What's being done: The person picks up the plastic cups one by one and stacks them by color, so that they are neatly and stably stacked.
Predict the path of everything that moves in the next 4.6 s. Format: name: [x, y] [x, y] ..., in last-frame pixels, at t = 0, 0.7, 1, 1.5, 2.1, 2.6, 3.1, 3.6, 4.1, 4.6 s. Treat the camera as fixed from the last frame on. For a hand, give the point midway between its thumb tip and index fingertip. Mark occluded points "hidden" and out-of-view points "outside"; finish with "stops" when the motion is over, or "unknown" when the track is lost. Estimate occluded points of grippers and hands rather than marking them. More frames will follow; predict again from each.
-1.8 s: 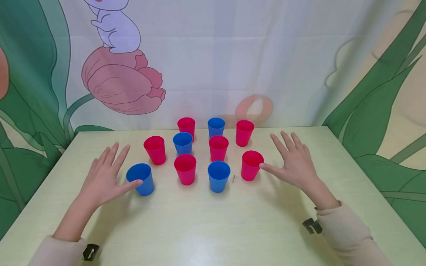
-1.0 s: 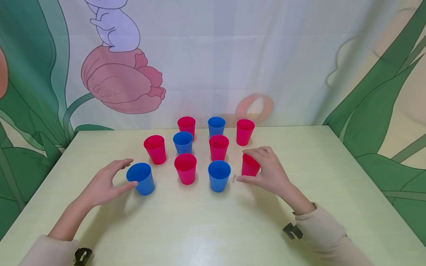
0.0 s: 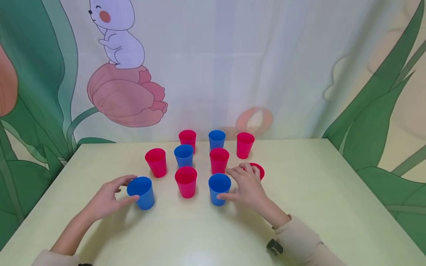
blue plastic cup: [219, 189] [219, 190] [219, 190] [218, 186] [208, 181] [197, 178] [189, 175] [177, 170] [163, 170] [152, 171]
right hand: [221, 179] [218, 180] [218, 180] [217, 177] [208, 173] [199, 170] [192, 166] [182, 161] [170, 161] [160, 162]

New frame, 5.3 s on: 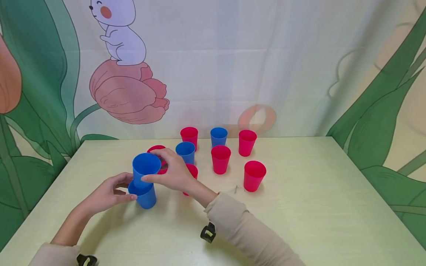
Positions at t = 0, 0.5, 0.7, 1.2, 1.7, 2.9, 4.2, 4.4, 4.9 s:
blue plastic cup: [145, 171] [143, 176] [142, 176] [142, 178] [141, 183] [142, 188] stops
right hand: [152, 162] [150, 165] [149, 166] [151, 166] [149, 171] [148, 174] [169, 171] [172, 169] [182, 154]

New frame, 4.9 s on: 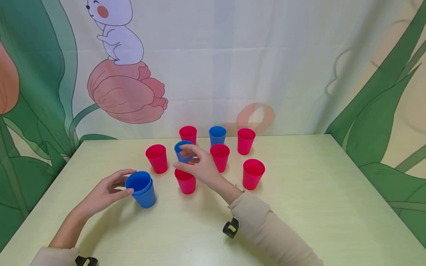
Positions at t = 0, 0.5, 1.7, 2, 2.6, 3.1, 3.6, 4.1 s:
blue plastic cup: [184, 152] [184, 152] [185, 153] [184, 153] [185, 152] [186, 150] [184, 149] [185, 144]
right hand: [180, 153] [186, 146] [187, 146] [187, 147] [187, 144] [188, 142] [187, 140] [188, 134]

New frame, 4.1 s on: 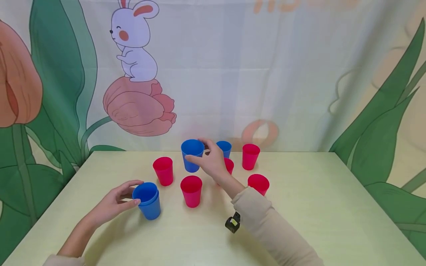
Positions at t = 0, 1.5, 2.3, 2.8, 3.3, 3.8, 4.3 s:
blue plastic cup: [192, 155] [173, 162] [157, 167] [151, 173] [148, 179] [146, 184] [145, 190]
right hand: [195, 146] [177, 152] [163, 157] [157, 161] [154, 166] [152, 173] [151, 178]

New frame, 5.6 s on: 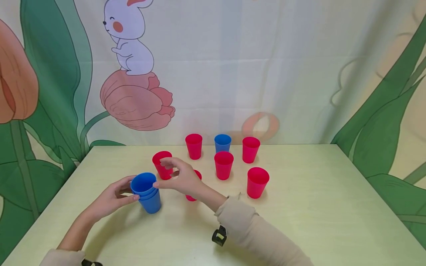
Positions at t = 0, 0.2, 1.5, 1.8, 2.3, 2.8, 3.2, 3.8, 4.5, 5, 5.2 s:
right hand: [162, 169] [169, 165] [222, 155] [229, 152] [234, 143] [233, 138] [229, 136] [224, 138] [223, 139] [227, 134] [228, 132]

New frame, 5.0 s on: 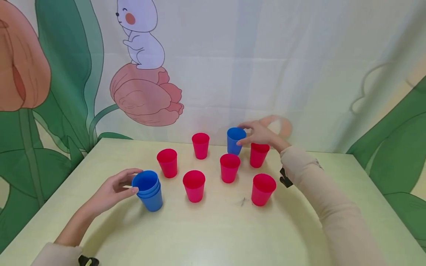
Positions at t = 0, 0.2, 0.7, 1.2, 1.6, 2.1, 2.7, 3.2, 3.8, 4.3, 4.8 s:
blue plastic cup: [236, 141] [236, 139] [239, 133] [236, 137] [234, 142] [228, 152] [214, 160] [198, 160] [178, 161] [161, 163] [149, 164]
right hand: [236, 135] [236, 133] [239, 127] [238, 130] [236, 134] [230, 143] [218, 150] [203, 149] [185, 151] [169, 153] [158, 153]

